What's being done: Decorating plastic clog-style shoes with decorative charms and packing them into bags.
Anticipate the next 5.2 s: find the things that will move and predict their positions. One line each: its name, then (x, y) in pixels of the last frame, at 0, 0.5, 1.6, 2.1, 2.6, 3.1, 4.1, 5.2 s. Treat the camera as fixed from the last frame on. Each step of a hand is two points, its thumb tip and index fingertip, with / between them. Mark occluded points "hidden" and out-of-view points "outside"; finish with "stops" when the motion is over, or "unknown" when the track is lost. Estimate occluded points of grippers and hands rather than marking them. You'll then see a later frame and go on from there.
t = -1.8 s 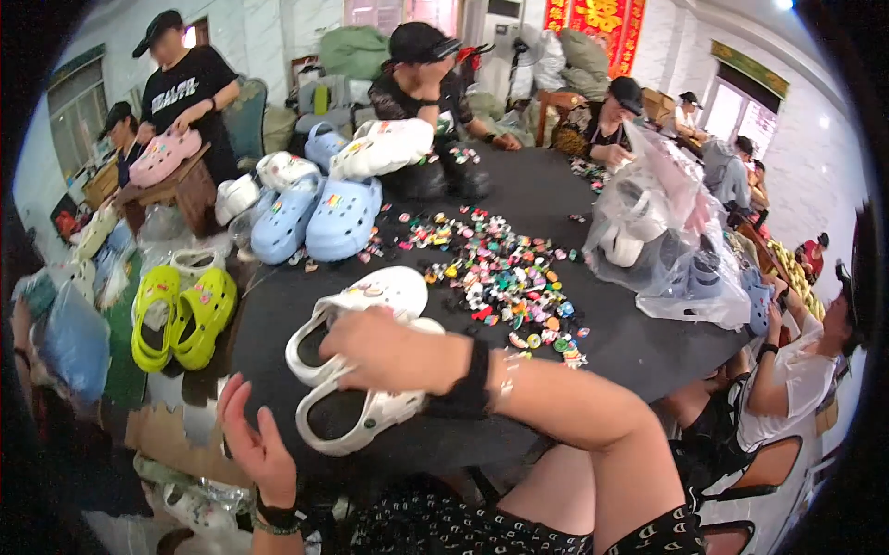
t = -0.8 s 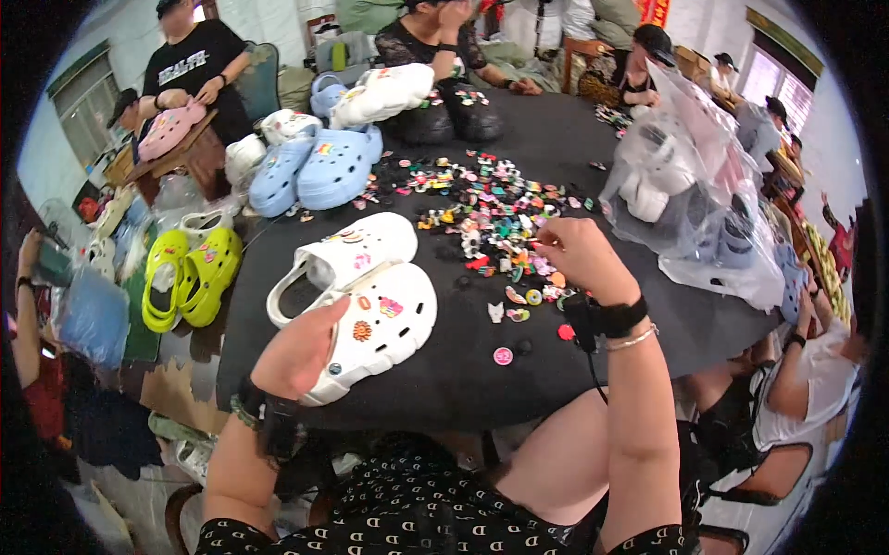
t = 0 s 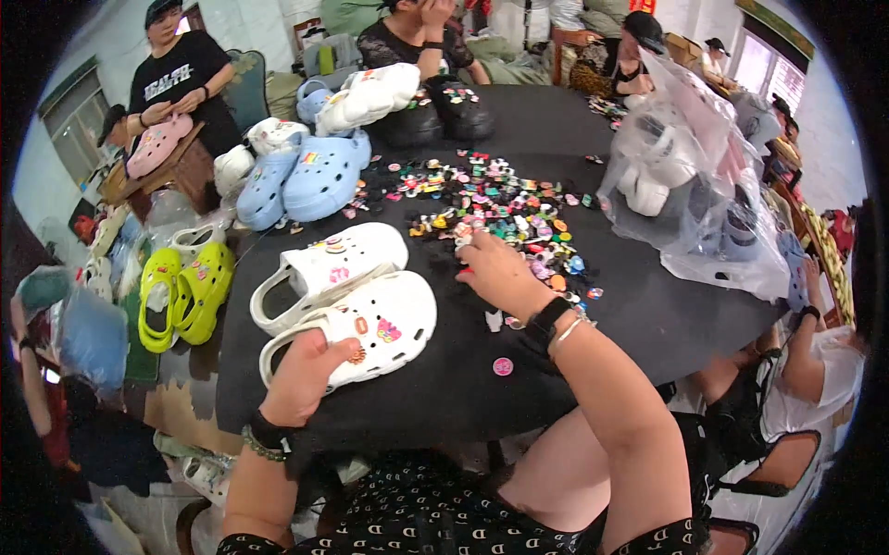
white clog with orange flower and pink charms: (358, 330) (356, 339) (359, 340) (356, 343) (352, 346) (345, 349) (343, 347) (346, 366)
small dark shoe charm: hidden hidden hidden (432, 283) (402, 324) hidden hidden hidden
left hand: (356, 344)/(364, 324) (369, 367)/(377, 343) (373, 368)/(378, 350) (371, 372)/(375, 344) (377, 357)/(379, 334) (382, 369)/(380, 340) (382, 375)/(381, 338) (393, 395)/(386, 353)
right hand: (463, 276)/(468, 258) (485, 282)/(487, 275) (497, 263)/(494, 257) (442, 288)/(434, 275) (413, 330)/(402, 317) (408, 351)/(392, 346) (401, 352)/(389, 344) (414, 342)/(385, 293)

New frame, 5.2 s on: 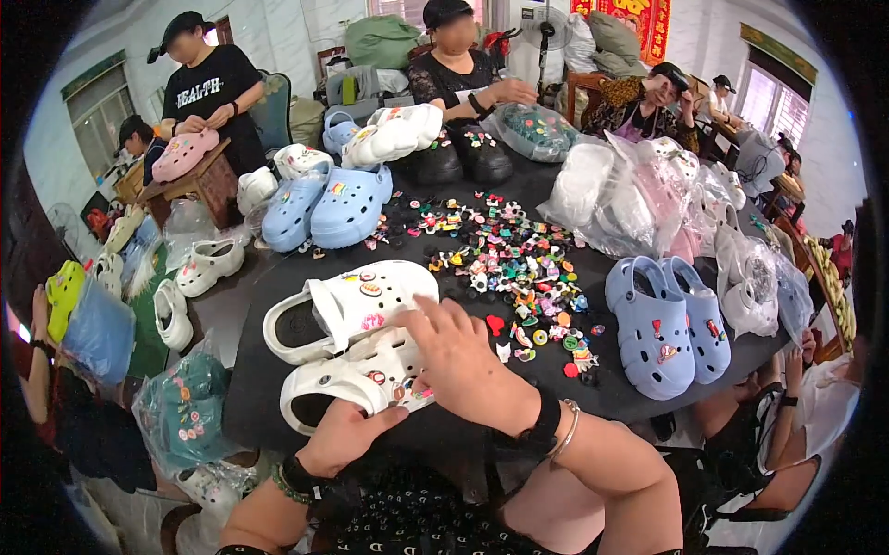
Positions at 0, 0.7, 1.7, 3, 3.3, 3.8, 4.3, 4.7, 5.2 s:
white clog with orange flower and pink charms: (364, 384) (368, 379) (384, 375) (374, 379) (380, 385) (374, 368) (361, 378) (356, 381) (364, 381)
right hand: (429, 366)/(406, 319) (429, 387)/(398, 315) (419, 389)/(394, 325) (423, 374)/(405, 312) (423, 383)/(398, 315) (419, 369)/(413, 360) (416, 375)/(404, 359) (422, 373)/(406, 320) (429, 379)/(405, 318)

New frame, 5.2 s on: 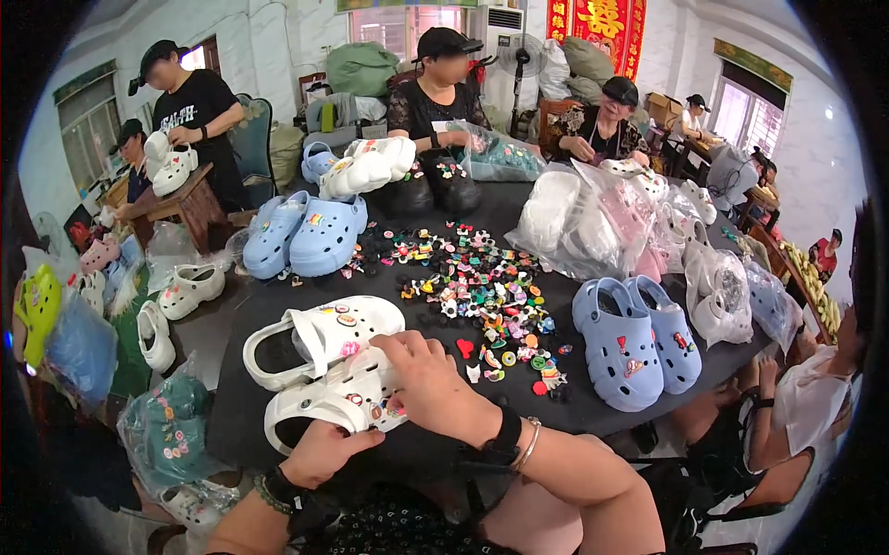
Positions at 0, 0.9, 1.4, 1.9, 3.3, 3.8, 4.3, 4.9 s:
white clog with orange flower and pink charms: (340, 400) (335, 398) (354, 396) (362, 417) stops
white clog with rainbow charm: (325, 337) (325, 337) (325, 337) (332, 334) (342, 331) (359, 336) (350, 346) (361, 341)
left hand: (382, 439)/(381, 403) (359, 407)/(361, 383) (319, 403)/(306, 408) (300, 332)/(298, 344) (316, 320)/(309, 350) (353, 356)/(352, 338) (356, 365)/(349, 351) (317, 381)/(318, 370)
right hand: (403, 400)/(378, 343) (470, 334)/(474, 330) (473, 340)/(473, 335) (467, 345)/(467, 344) (471, 339)/(471, 321) (478, 309)/(477, 295) (416, 353)/(418, 328) (438, 344)/(446, 327)

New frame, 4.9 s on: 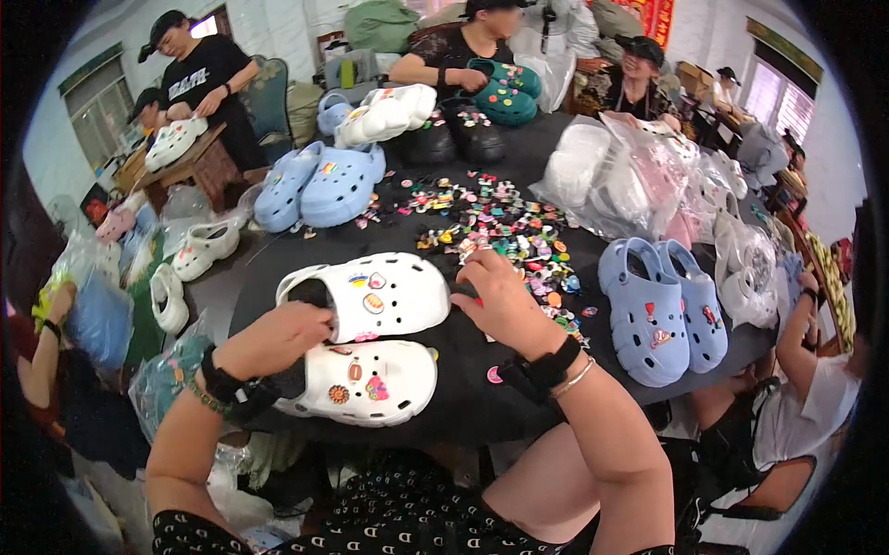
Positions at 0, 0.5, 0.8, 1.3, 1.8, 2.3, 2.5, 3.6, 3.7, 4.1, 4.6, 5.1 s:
white clog with orange flower and pink charms: (358, 382) (358, 382) (358, 382) (366, 373) (245, 357) (205, 266) (233, 284) (220, 287) stops
white clog with rainbow charm: (368, 296) (367, 302) (370, 299) (355, 297) (249, 295) (176, 252) (201, 272) (187, 283) stops
light blue clog with red heart charms: (643, 311) (643, 311) (643, 311) (643, 311) (643, 311) (643, 311) (643, 311) (643, 311) (643, 312) (641, 311) (652, 326) (379, 394)
light blue clog with red car charm: (694, 307) (694, 307) (694, 307) (694, 307) (694, 307) (694, 307) (694, 307) (684, 279) (683, 276) (672, 265) (613, 261) (352, 296)
left hand: (322, 338)/(325, 326) (300, 366)/(318, 327) (300, 353)/(316, 324) (306, 354)/(316, 340) (234, 353)/(219, 357) (181, 281)/(172, 277) (220, 331)/(211, 321) (304, 379)/(290, 347) (311, 376)/(299, 347) (315, 378)/(305, 356) (320, 379)/(312, 358) (281, 370)/(280, 349)
right hand: (453, 300)/(461, 282) (461, 311)/(465, 293) (461, 310)/(464, 295) (464, 306)/(467, 289) (479, 309)/(479, 292) (470, 316)/(471, 299) (482, 316)/(479, 289) (635, 257)/(653, 255) (655, 272)/(679, 269) (662, 287)/(681, 280) (663, 282)/(665, 268) (384, 332)/(390, 333)

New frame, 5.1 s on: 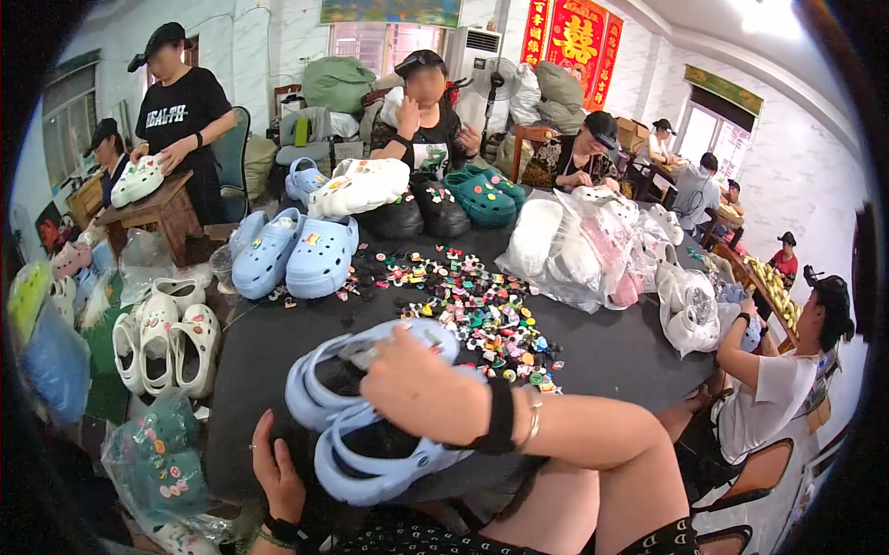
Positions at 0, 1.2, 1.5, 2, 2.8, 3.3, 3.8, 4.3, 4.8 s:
light blue clog with red heart charms: (396, 455) (409, 443) (411, 443) (402, 438) (356, 440) (364, 441) stops
light blue clog with red car charm: (364, 368) (370, 380) (380, 377) (375, 372) (359, 368) (371, 369) (366, 368) (370, 370) (362, 373)
left hand: (279, 440)/(273, 418) (335, 450)/(327, 418) (353, 443)/(335, 392) (353, 441)/(343, 396) (295, 405)/(312, 379) (341, 347)/(327, 355) (357, 342)/(327, 363) (360, 362)/(338, 378) (354, 360)/(351, 366)
right hand: (394, 399)/(399, 399) (491, 333)/(491, 329) (492, 344)/(490, 344) (475, 338)/(470, 331) (478, 349)/(474, 342) (478, 352)/(474, 344) (472, 349)/(473, 343) (473, 352)/(471, 341) (422, 359)/(419, 348)

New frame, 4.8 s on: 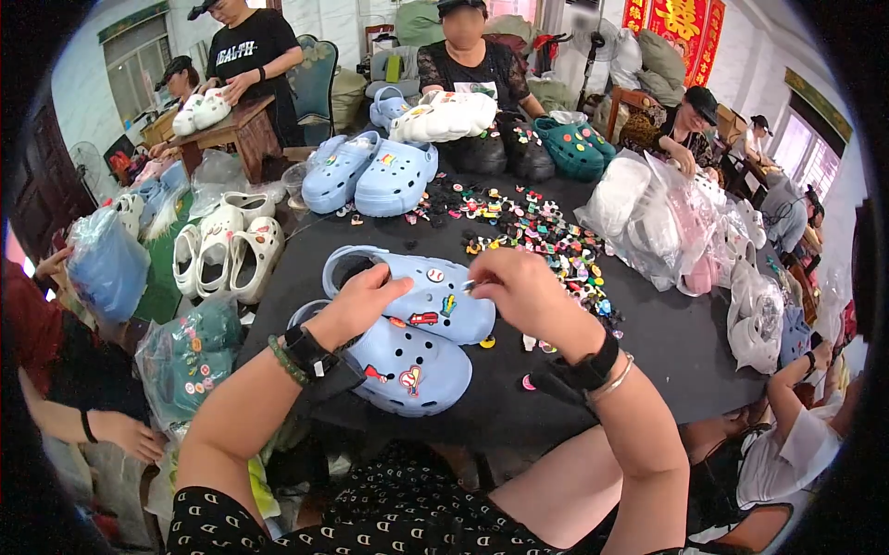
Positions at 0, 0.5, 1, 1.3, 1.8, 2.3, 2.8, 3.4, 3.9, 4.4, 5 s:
light blue clog with red heart charms: (403, 366) (403, 366) (403, 366) (403, 366) (403, 366) (387, 356) (331, 308) (233, 239) (248, 235) stops
light blue clog with red car charm: (417, 294) (409, 290) (415, 295) (407, 291) (424, 285) (410, 283) (309, 244) (194, 235) (201, 244) stops
left hand: (412, 280)/(409, 287) (412, 282)/(397, 292) (409, 293)/(403, 295) (413, 284)/(410, 286) (387, 298)/(382, 285) (344, 325)/(352, 292) (280, 308)/(266, 301) (222, 261)/(213, 263) (192, 293)/(184, 287) (186, 362)/(162, 356) (147, 350)/(146, 358)
right hand: (481, 290)/(480, 278) (440, 291)/(439, 289) (441, 307)/(410, 249) (439, 303)/(405, 245) (536, 306)/(531, 266) (534, 302)/(534, 285) (535, 330)/(535, 316) (524, 338)/(525, 328) (535, 333)/(533, 320) (531, 342)/(530, 328) (507, 346)/(510, 335)

